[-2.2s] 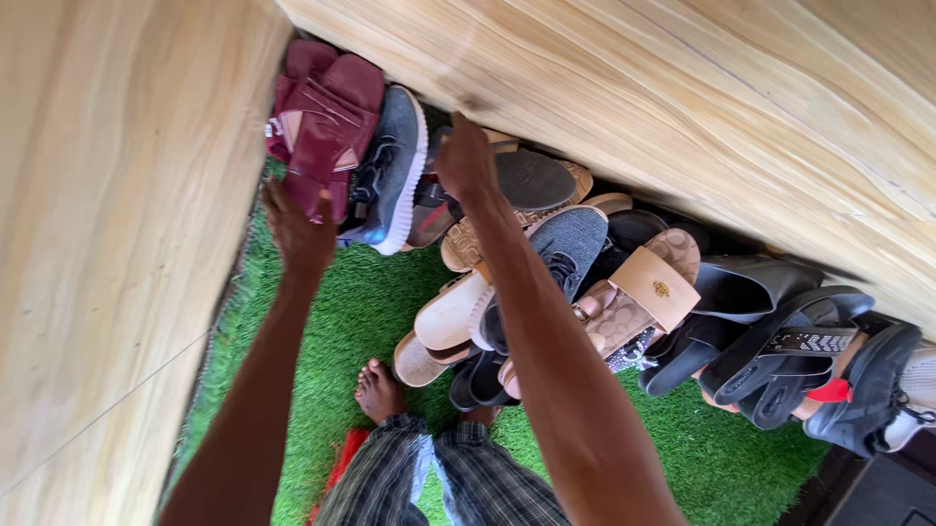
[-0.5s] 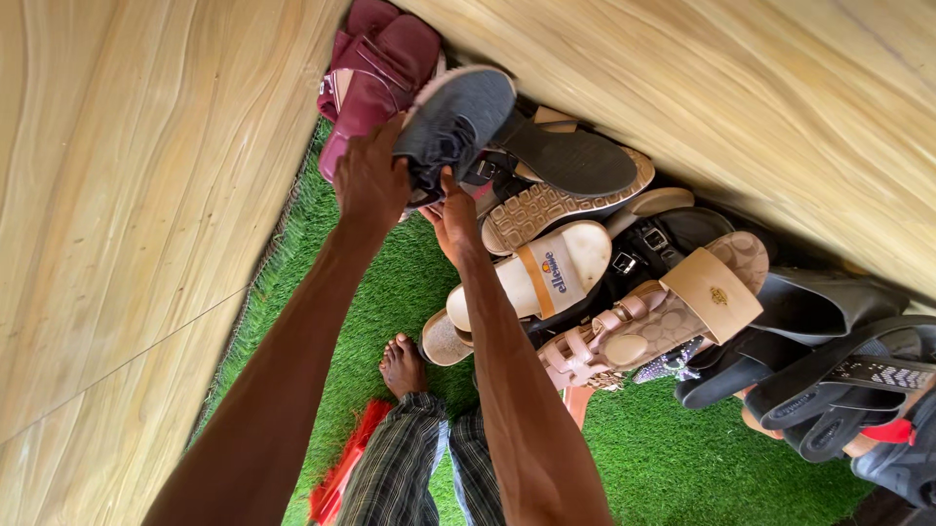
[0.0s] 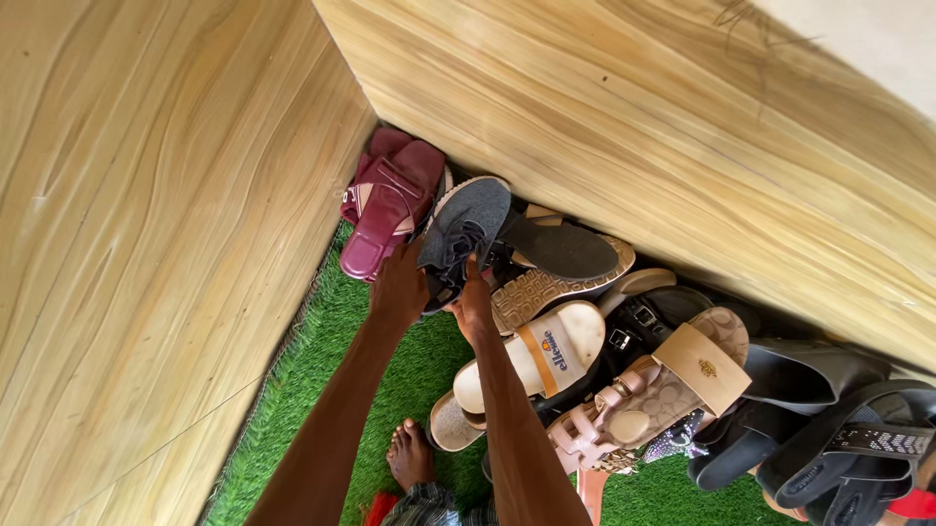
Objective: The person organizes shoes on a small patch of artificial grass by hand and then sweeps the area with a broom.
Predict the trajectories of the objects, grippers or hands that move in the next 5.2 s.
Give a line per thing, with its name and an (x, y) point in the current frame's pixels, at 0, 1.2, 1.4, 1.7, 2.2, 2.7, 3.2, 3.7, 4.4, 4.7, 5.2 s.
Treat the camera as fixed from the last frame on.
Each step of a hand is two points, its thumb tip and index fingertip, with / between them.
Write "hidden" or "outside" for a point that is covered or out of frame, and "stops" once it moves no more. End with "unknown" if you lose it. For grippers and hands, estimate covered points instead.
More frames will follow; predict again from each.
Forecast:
grey knit sneaker: (462, 237) (471, 235) (474, 258) (493, 357) stops
white Ellesse slide: (532, 355) (532, 355) (532, 355) (511, 388) (541, 352) (543, 371) (400, 200) (370, 205) stops
beige slide with Super lettering: (455, 422) (455, 422) (455, 422) (455, 422) (455, 422) (455, 422) (455, 422) (455, 422) (512, 370) (474, 406) (412, 261)
left hand: (423, 275)/(417, 239) (420, 262)/(409, 243) (420, 268)/(389, 238) (447, 377)/(428, 335) (514, 432)/(503, 347) (531, 477)/(510, 388) (368, 306)/(326, 268) (445, 388)/(413, 341) (498, 384)/(486, 358) (465, 402)/(451, 370) (379, 321)/(340, 281)
right hand: (472, 259)/(450, 260) (465, 244)/(466, 246) (461, 259)/(473, 249) (536, 351)/(559, 329) (562, 345)/(611, 371) (582, 391)/(587, 380) (449, 205)/(481, 199) (568, 385)/(576, 364) (518, 375)/(516, 380) (476, 423)/(478, 422) (416, 280)/(427, 271)

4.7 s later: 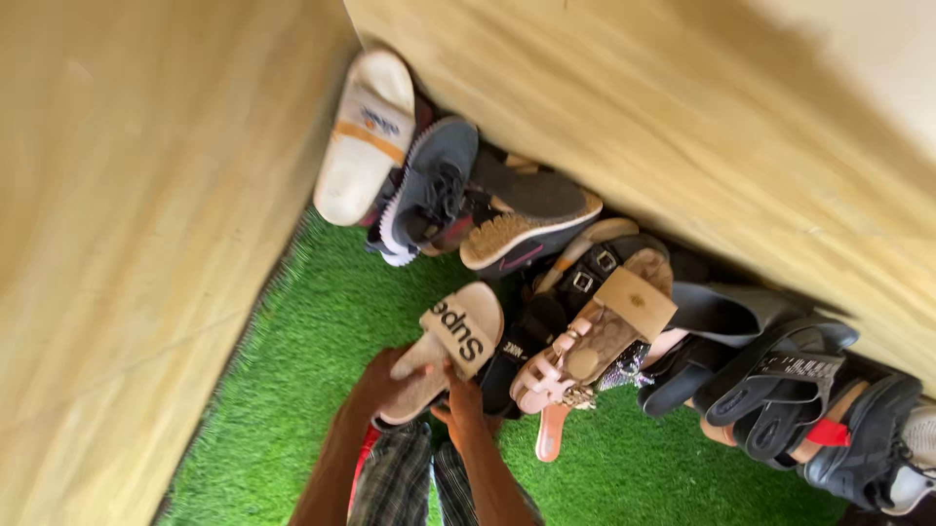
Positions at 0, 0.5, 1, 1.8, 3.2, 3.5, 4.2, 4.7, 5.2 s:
beige slide with Super lettering: (443, 351) (357, 216) (437, 253) stops
tan patterned slide: (620, 316) (620, 316) (620, 316) (611, 303) (449, 310) (406, 211) (454, 237) (406, 220) (432, 187)
pink strappy sandal: (550, 370) (550, 370) (550, 370) (576, 375) (371, 387) (333, 265) (379, 176) stops
black Nike slide: (522, 348) (522, 348) (522, 348) (539, 352) (329, 349) (327, 205) (344, 154) stops
left hand: (431, 343)/(417, 316) (334, 262)/(291, 226) (356, 339)/(299, 315) (565, 404)/(546, 370) (339, 460)/(347, 424) (311, 279)/(312, 245) (353, 235)/(363, 204) (298, 272)/(293, 241) (387, 325)/(371, 286)
right hand: (446, 364)/(449, 366) (370, 222)/(382, 216) (484, 287)/(499, 267) (594, 345)/(629, 335) (446, 384)/(439, 352) (395, 282)/(397, 274) (451, 294)/(444, 290) (404, 288)/(402, 278) (496, 315)/(496, 301)

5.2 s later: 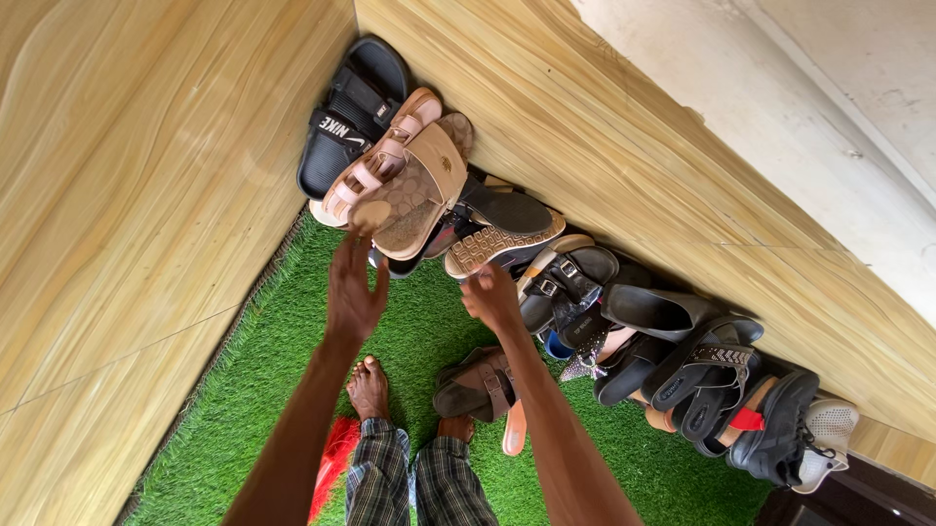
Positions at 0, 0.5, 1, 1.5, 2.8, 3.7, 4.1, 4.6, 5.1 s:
pair of brown buckle sandals: (474, 386) (500, 374) (504, 373) (503, 371) (420, 238) stops
orange sandal with braided strap: (515, 428) (515, 428) (515, 428) (515, 428) (515, 428) (539, 368) (532, 381) (498, 311) (427, 181)
left hand: (382, 259)/(374, 227) (464, 369)/(459, 336) (477, 398)/(468, 348) (473, 392)/(465, 360) (484, 276)/(498, 227) (484, 347)/(499, 315) (480, 369)/(497, 341) (451, 349)/(451, 307) (372, 347)/(366, 287)
right hand: (468, 275)/(470, 268) (500, 384)/(518, 406) (526, 375)/(516, 377) (508, 378)/(505, 371) (521, 267)/(534, 241) (508, 383)/(534, 366) (504, 405)/(534, 404) (463, 349)/(488, 344) (430, 251)/(477, 210)

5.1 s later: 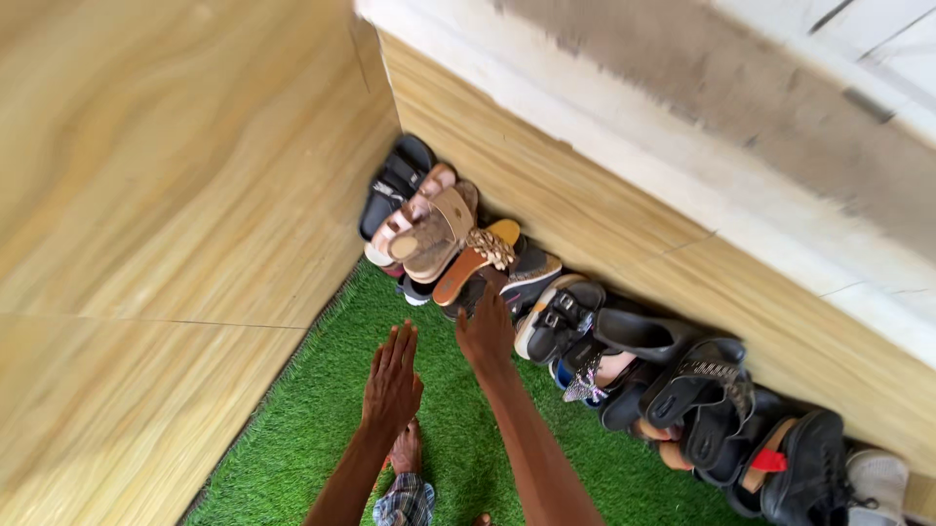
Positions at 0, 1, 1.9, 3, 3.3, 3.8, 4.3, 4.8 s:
red broom: (409, 469) (409, 469) (380, 519) (475, 479) (521, 413) outside (567, 468) outside
left hand: (414, 376)/(413, 329) outside outside outside outside outside outside outside
right hand: (458, 306)/(493, 277) outside outside outside outside outside outside outside

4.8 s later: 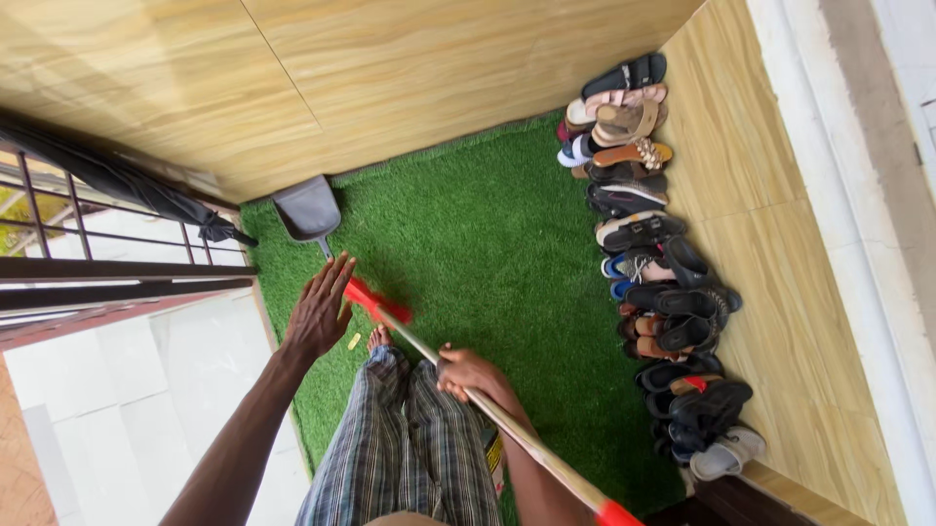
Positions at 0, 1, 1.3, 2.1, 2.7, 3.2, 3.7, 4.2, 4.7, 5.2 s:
red broom: (453, 374) (534, 380) (643, 364) (620, 382) (566, 399) (672, 427) (603, 434) (402, 455) (527, 442) (396, 421)
left hand: (349, 306)/(348, 261) (423, 317)/(433, 275) (452, 311)/(462, 271) (470, 315)/(487, 275) (462, 331)/(477, 291) (468, 334)/(487, 298) (449, 368)/(474, 333) (378, 399)/(404, 358) (326, 379)/(345, 334) (304, 360)/(315, 317)
right hand: (440, 386)/(439, 361) (540, 408)/(537, 371) (623, 357)/(631, 343) (614, 406)/(617, 378) (563, 413)/(552, 394) (651, 422)/(656, 406) (588, 426)/(604, 417) (404, 488)/(406, 461) (510, 422)/(512, 422) (398, 454)/(403, 423)

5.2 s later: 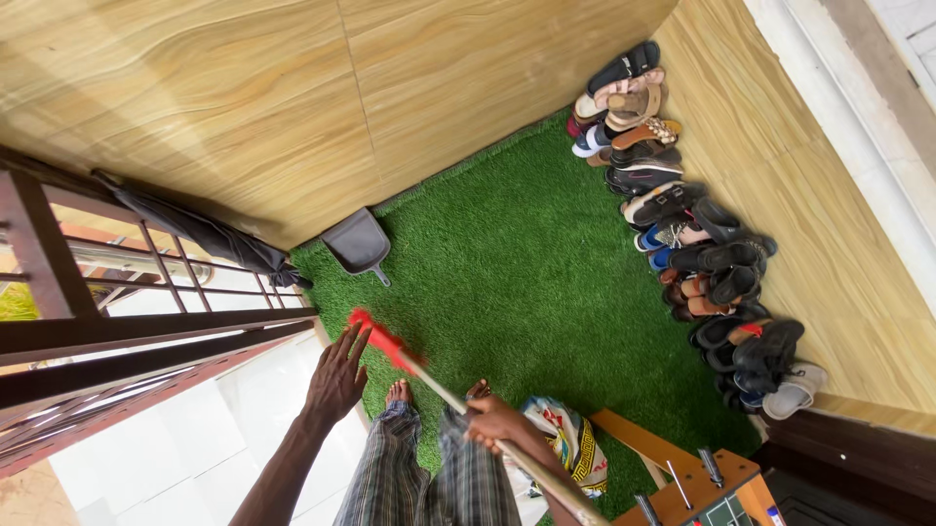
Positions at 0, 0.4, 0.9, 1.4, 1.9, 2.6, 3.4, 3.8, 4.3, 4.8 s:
red broom: (461, 408) (502, 285) (431, 316) (501, 207) (491, 250) (525, 224) (522, 205) (532, 204) (391, 276) (463, 215)
left hand: (365, 370)/(366, 329) (349, 346)/(340, 306) (330, 308)/(306, 270) (349, 298)/(327, 262) (340, 297)/(312, 261) (295, 298)/(259, 267) (288, 320)/(254, 292) (316, 307)/(287, 277) (295, 297)/(273, 263) (291, 212)/(265, 170)
right hand: (470, 436)/(467, 409) (490, 285)/(501, 266) (457, 332)/(441, 308) (492, 208)/(498, 196) (509, 264)/(493, 240) (514, 234)/(517, 227) (513, 216)/(521, 217) (520, 207)/(527, 207) (397, 290)/(392, 275) (467, 239)/(467, 211)

